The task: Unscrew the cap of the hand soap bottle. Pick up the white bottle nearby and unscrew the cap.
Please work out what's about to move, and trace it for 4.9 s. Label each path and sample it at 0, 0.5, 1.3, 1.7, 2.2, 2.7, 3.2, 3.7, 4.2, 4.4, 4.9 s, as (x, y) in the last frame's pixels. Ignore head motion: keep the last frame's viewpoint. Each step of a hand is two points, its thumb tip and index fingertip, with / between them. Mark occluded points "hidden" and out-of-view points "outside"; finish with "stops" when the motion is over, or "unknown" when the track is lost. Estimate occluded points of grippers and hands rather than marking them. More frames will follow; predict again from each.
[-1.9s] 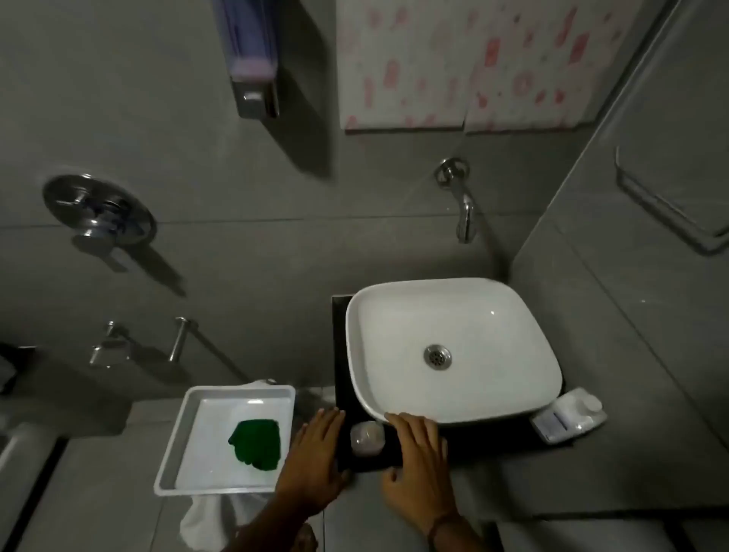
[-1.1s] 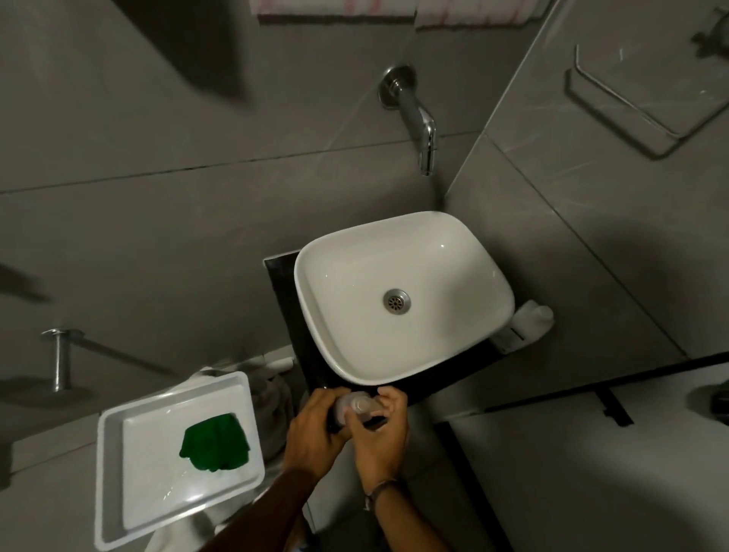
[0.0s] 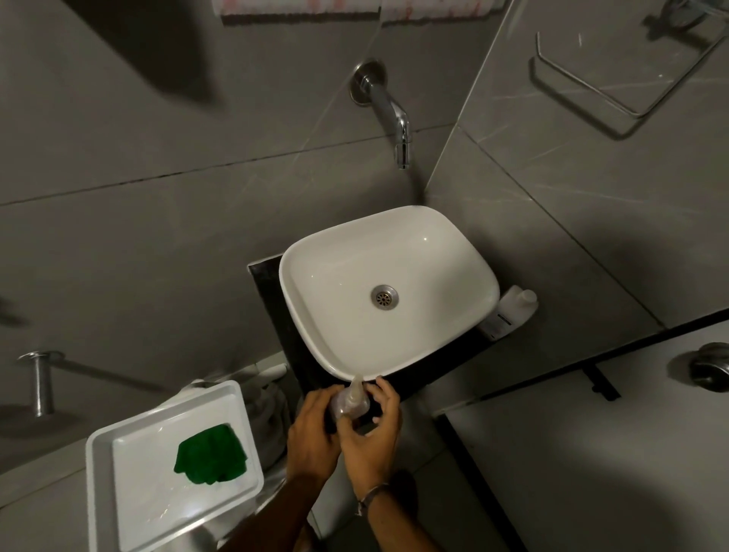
pump head with tube: (355, 394) (431, 386) (410, 372) stops
white refill bottle: (509, 313) (509, 313) (509, 313) (509, 313) (517, 309) (557, 290) (498, 261) (499, 266) (495, 263) (492, 267) (475, 304)
small white screw cap: (529, 297) (529, 297) (529, 297) (529, 297) (529, 299) (577, 272) (560, 235) (553, 240) (551, 234) (580, 203) (475, 355)
left hand: (345, 417)/(343, 390) (355, 423)/(342, 390) (406, 439)/(344, 378) (521, 333)/(505, 293) (534, 322)/(512, 288) (583, 310)/(531, 264) (550, 290)/(501, 238) (557, 299)/(497, 239) (549, 297)/(494, 238) (542, 300)/(487, 242) (517, 327)/(481, 277)
right hand: (337, 419)/(370, 381) (428, 392)/(436, 382) (403, 374)/(412, 378) (501, 347)/(517, 338) (519, 325)/(534, 302) (616, 275)/(602, 257) (556, 271)/(531, 206) (548, 278)/(513, 223) (542, 277)/(514, 212) (575, 237)/(563, 188) (470, 368)/(480, 345)

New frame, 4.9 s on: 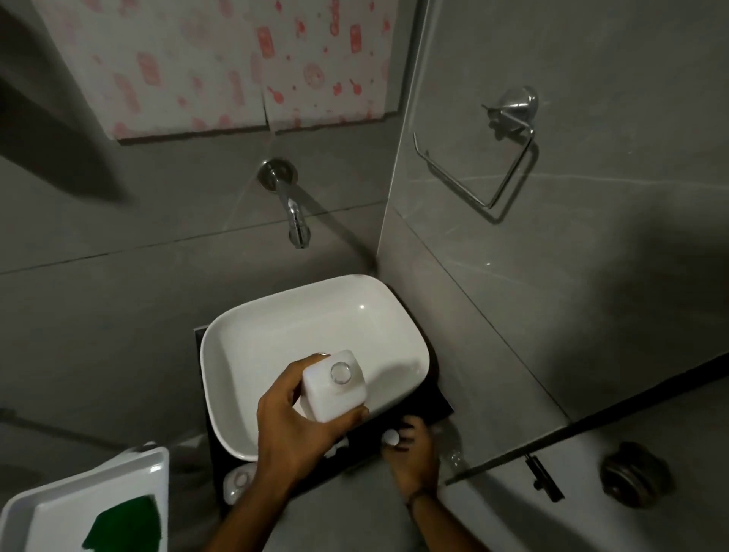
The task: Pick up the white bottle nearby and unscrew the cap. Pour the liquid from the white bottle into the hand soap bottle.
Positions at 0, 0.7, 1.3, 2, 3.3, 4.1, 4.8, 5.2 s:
clear pinkish hand soap bottle: (239, 484) (239, 484) (239, 484) (183, 474) (73, 321) (67, 331) (71, 338) (87, 338)
white refill bottle: (334, 388) (331, 404) (306, 465) (244, 447) (152, 177) (164, 156) (167, 147) (167, 144)
small white screw cap: (391, 437) (374, 428) stops
left hand: (367, 416)/(333, 361) (364, 429)/(326, 373) (205, 491)/(193, 458) (199, 503)/(181, 452) (72, 358)/(54, 285) (75, 363)/(43, 295) (83, 371)/(39, 304) (95, 371)/(63, 301)
right hand: (382, 452)/(392, 426) (362, 469)/(390, 402) (277, 506)/(312, 439) (224, 477)/(265, 391) (185, 226)/(69, 140) (192, 214)/(82, 134) (192, 210)/(90, 133) (191, 212)/(88, 136)

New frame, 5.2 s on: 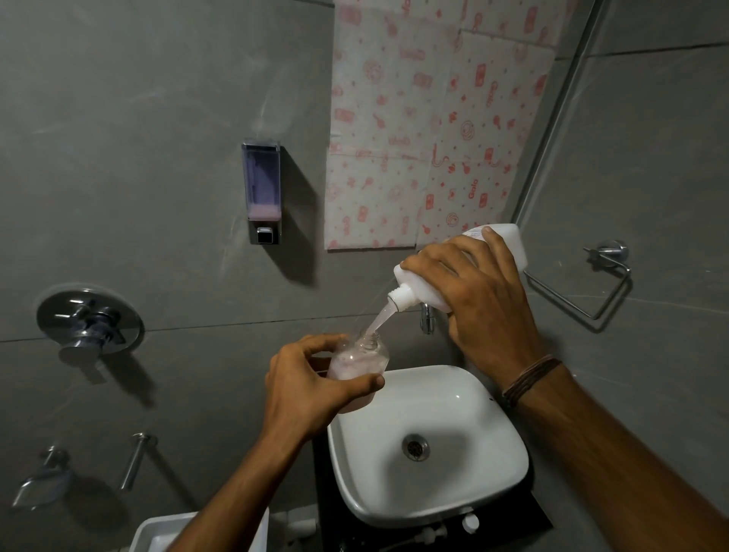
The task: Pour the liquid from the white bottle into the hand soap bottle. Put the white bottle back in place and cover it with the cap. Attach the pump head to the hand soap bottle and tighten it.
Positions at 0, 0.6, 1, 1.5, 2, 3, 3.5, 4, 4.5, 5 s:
clear pinkish hand soap bottle: (358, 365) (361, 369) (363, 372) (398, 420) (417, 488) (353, 515) (313, 483) (290, 478) (284, 474) (302, 466)
pump head with tube: (426, 535) (426, 535) (426, 535) (426, 535) (426, 535) (412, 472) (398, 415) (301, 421) (280, 443) (307, 436)
white refill bottle: (458, 270) (459, 269) (458, 280) (470, 445) (548, 498) (542, 490) stops
left hand: (382, 382)/(354, 341) (385, 385)/(356, 345) (388, 387)/(360, 347) (421, 449)/(399, 401) (432, 542)/(427, 483) outside/(353, 492) (334, 510)/(314, 458) (311, 497)/(291, 448) (307, 491)/(290, 445) (324, 479)/(307, 437)
right hand: (441, 300)/(414, 262) (442, 296)/(416, 265) (445, 305)/(413, 273) (455, 458)/(485, 414) (529, 498)/(567, 501) unknown

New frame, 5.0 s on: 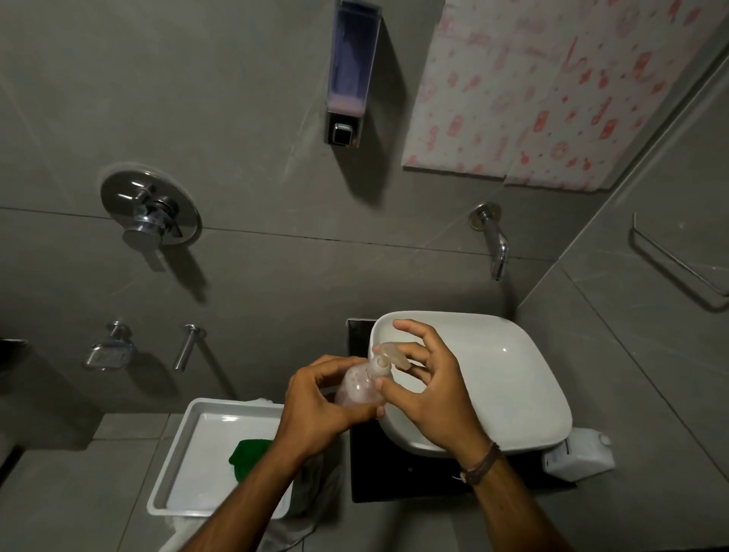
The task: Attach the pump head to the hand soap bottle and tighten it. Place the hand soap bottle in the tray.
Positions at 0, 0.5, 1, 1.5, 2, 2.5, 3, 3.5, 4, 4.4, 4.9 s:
clear pinkish hand soap bottle: (359, 387) (381, 388) (395, 392) (405, 405) (393, 454) (383, 463) stops
pump head with tube: (385, 361) (414, 362) (434, 373) (449, 392) (411, 446) (393, 456) stops
white refill bottle: (579, 455) (579, 455) (579, 455) (579, 455) (579, 455) (579, 455) (579, 455) (584, 453) (591, 459) (591, 443) (586, 435)
small white screw cap: (495, 466) (495, 466) (495, 466) (495, 466) (495, 466) (495, 466) (495, 466) (494, 464) (545, 479) (610, 410) (601, 406)
left hand: (382, 404)/(366, 361) (405, 407)/(386, 363) (424, 415)/(405, 369) (428, 426)/(412, 379) (410, 477)/(395, 428) (388, 494)/(382, 449) (409, 534)/(394, 508) (511, 483)/(520, 453) (569, 485)/(565, 468) (651, 427)/(638, 402) (646, 431)/(642, 413)
right hand: (371, 378)/(394, 324) (390, 386)/(409, 324) (407, 392)/(424, 335) (425, 407)/(430, 361) (409, 488)/(418, 437) (394, 483)/(395, 451) (455, 510)/(466, 480) (563, 452)/(614, 451) (580, 454)/(623, 452) (576, 444)/(620, 421) (579, 437)/(621, 410)

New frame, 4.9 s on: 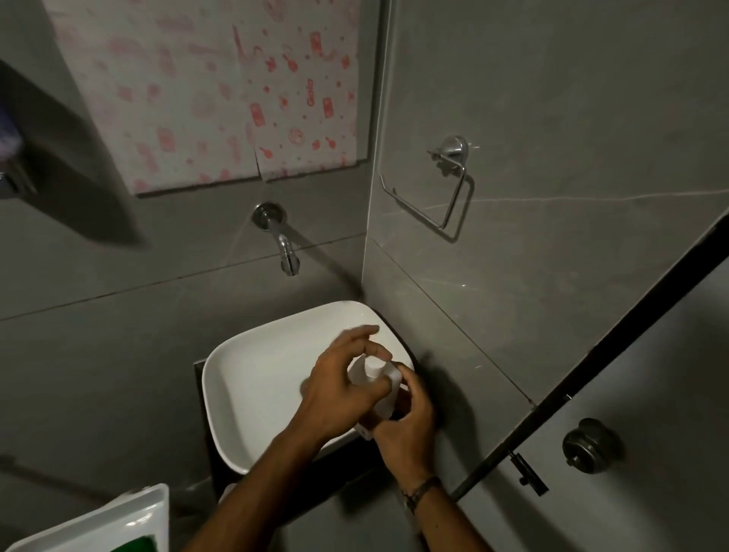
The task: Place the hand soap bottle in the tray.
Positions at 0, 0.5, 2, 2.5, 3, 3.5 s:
white refill bottle: (377, 394) (367, 401) (374, 374) (258, 383) (31, 531) outside
small white screw cap: (375, 364) (361, 366) (378, 345) (238, 357) outside outside
left hand: (393, 376)/(390, 360) (366, 367)/(368, 352) (369, 352)/(374, 328) (253, 398)/(234, 347) outside outside
right hand: (353, 404)/(384, 362) (344, 413)/(374, 371) (363, 393)/(384, 349) (243, 402)/(273, 354) outside/(14, 508) outside

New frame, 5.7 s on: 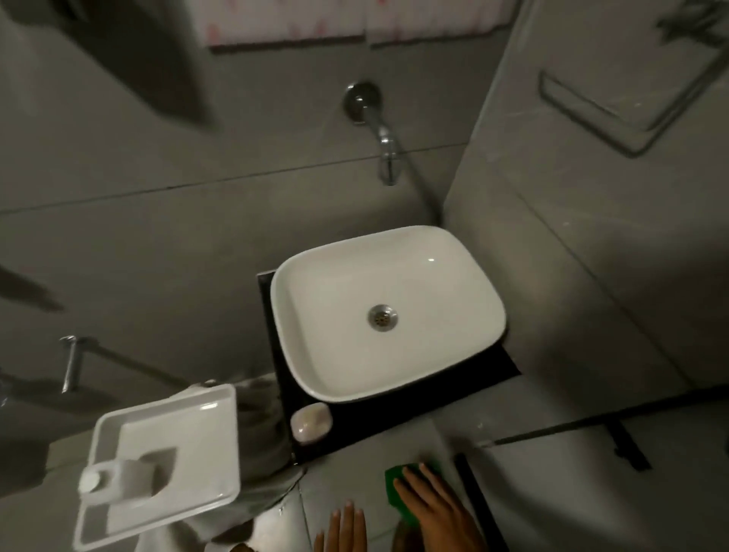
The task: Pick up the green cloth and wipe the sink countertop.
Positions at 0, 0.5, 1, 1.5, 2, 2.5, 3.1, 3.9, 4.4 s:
green cloth: hidden (497, 360) (490, 354) (483, 363) (453, 394) (440, 407) (411, 401) (376, 420) (427, 420)

